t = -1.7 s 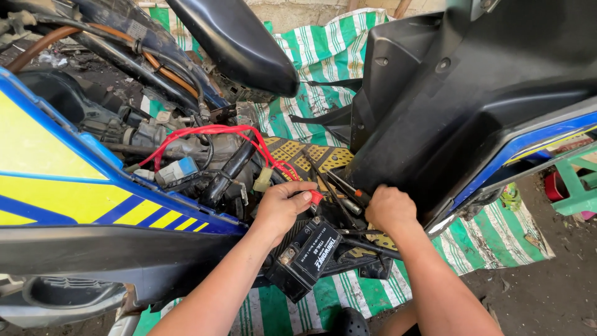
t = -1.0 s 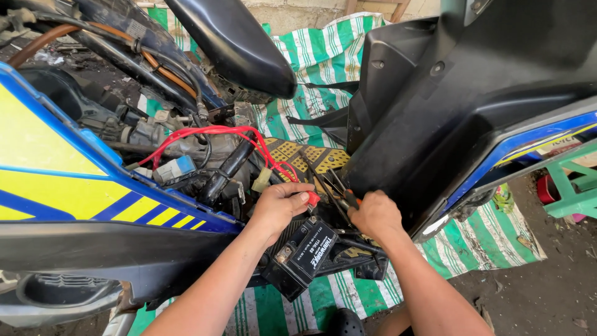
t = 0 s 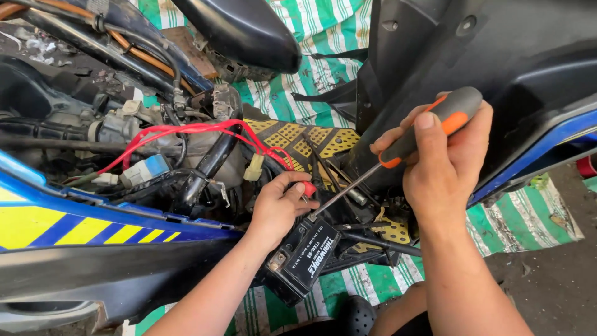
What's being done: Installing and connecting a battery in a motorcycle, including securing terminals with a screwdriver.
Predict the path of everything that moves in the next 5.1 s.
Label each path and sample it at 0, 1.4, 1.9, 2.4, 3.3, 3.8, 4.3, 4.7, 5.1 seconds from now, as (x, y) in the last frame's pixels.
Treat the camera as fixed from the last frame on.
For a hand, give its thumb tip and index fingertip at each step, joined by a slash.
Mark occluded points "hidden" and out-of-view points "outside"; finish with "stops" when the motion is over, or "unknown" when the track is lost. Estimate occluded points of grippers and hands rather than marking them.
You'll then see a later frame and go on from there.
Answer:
grey and orange screwdriver: (394, 157) hidden hidden (370, 131) (364, 128) (373, 130) (371, 134) (376, 133) (379, 133)
red battery cable with terminal cap: (229, 126) (240, 119) (251, 88) (257, 95) (238, 127) stops
left hand: (301, 185)/(310, 179) (315, 188)/(322, 181) (317, 169)/(328, 160) (327, 172)/(331, 163) (306, 195)/(314, 187) (309, 193)/(316, 184) (312, 192)/(316, 184) (320, 192)/(318, 185) (314, 184)/(320, 181)

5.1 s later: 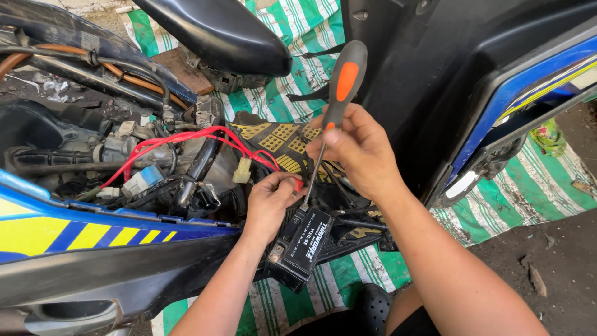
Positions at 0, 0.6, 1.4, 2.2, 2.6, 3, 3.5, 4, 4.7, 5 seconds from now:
grey and orange screwdriver: (331, 123) (319, 123) (332, 129) (333, 122) (335, 124) (334, 120) (334, 127) (334, 126) (374, 112) (367, 119)
right hand: (327, 134)/(322, 111) (319, 136)/(322, 121) (310, 161)/(313, 144) (308, 170)/(307, 161) (309, 182)/(309, 166) (307, 185)/(305, 165) (304, 202)/(302, 187) (306, 202)/(303, 192) (311, 193)/(315, 183) (309, 196)/(312, 188)

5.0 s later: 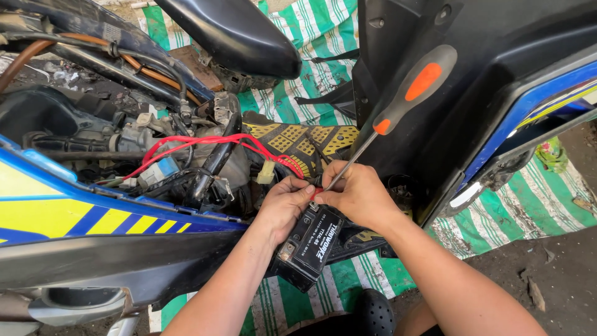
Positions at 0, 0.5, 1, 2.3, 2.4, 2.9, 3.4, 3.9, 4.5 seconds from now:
grey and orange screwdriver: (382, 125) (375, 124) (369, 133) (372, 120) (368, 118) (367, 115) (358, 142) (347, 116) (350, 113)
black motorcycle battery: (310, 245) (310, 245) (310, 245) (310, 245) (313, 249) (322, 245) (327, 247) (328, 253) (328, 253)
red battery cable with terminal cap: (235, 139) (235, 141) (237, 143) (238, 148) (238, 150) (237, 146) (238, 149) (228, 148) (229, 150)
left hand: (315, 186)/(309, 185) (318, 189)/(311, 188) (314, 192)/(308, 190) (312, 193)/(311, 190) (309, 192)/(307, 189) (307, 191)/(307, 187) (311, 192)/(314, 187) (376, 128)/(322, 75) (364, 108)/(362, 59)
right hand: (320, 199)/(324, 191) (321, 200)/(326, 191) (320, 200)/(324, 193) (316, 197)/(320, 196) (315, 198)/(319, 195) (315, 196)/(321, 195) (316, 203)/(320, 204) (311, 205)/(317, 204) (312, 208)/(320, 207)

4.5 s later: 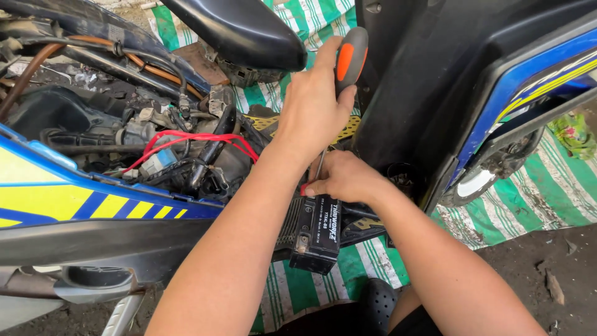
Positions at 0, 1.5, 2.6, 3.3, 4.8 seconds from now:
grey and orange screwdriver: (338, 98) (349, 124) (344, 118) (340, 115) (323, 114)
red battery cable with terminal cap: (224, 138) (238, 137) (237, 135) (239, 137) (233, 140)
left hand: (349, 91)/(344, 42) (310, 186)/(316, 194) (307, 184)/(319, 190) (308, 182)/(319, 191) (305, 182)/(314, 185)
right hand: (306, 194)/(314, 192) (357, 85)/(352, 69) (327, 57)/(367, 71) (321, 61)/(358, 71) (318, 58)/(305, 55)

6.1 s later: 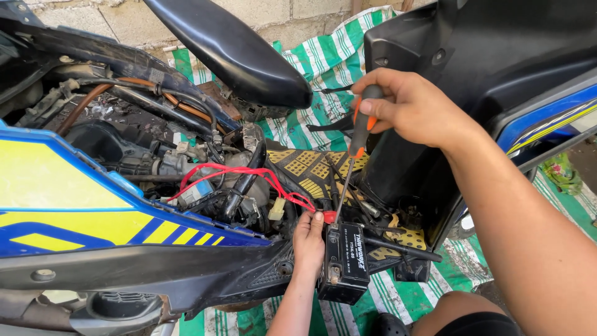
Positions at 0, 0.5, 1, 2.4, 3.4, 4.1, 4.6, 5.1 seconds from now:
grey and orange screwdriver: (355, 151) (355, 156) (361, 156) (357, 155) (352, 152) (349, 156) (393, 143) (374, 204)
right hand: (365, 107)/(353, 95) (358, 120)/(358, 100) (374, 87)/(371, 107) (358, 89)/(362, 106) (344, 87)/(353, 100) (347, 82)/(351, 96) (387, 151)/(399, 119) (386, 222)/(389, 213)

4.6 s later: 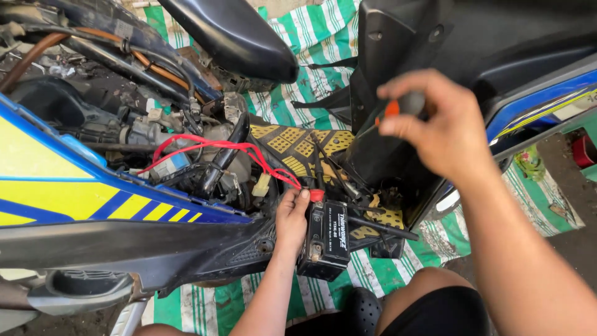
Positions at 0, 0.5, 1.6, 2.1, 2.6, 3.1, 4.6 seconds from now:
grey and orange screwdriver: (384, 119) (357, 183) (367, 185) stops
black motorcycle battery: (326, 238) (326, 238) (326, 238) (319, 238) (314, 239) (296, 232) (293, 220)
black battery cable with metal lug: (223, 173) (223, 173) hidden hidden (262, 204) (262, 197) (254, 194)
left hand: (305, 192)/(308, 201) (310, 193)/(308, 196) (231, 178)/(240, 167) (203, 172)/(208, 170) (266, 208)/(262, 204) (264, 201)/(265, 197) (257, 200)/(258, 195)
right hand: (378, 127)/(392, 94) (367, 202)/(370, 193) (316, 194)/(308, 193) (334, 274)/(308, 196) (320, 274)/(309, 205) (300, 259)/(301, 193) (287, 250)/(283, 199)

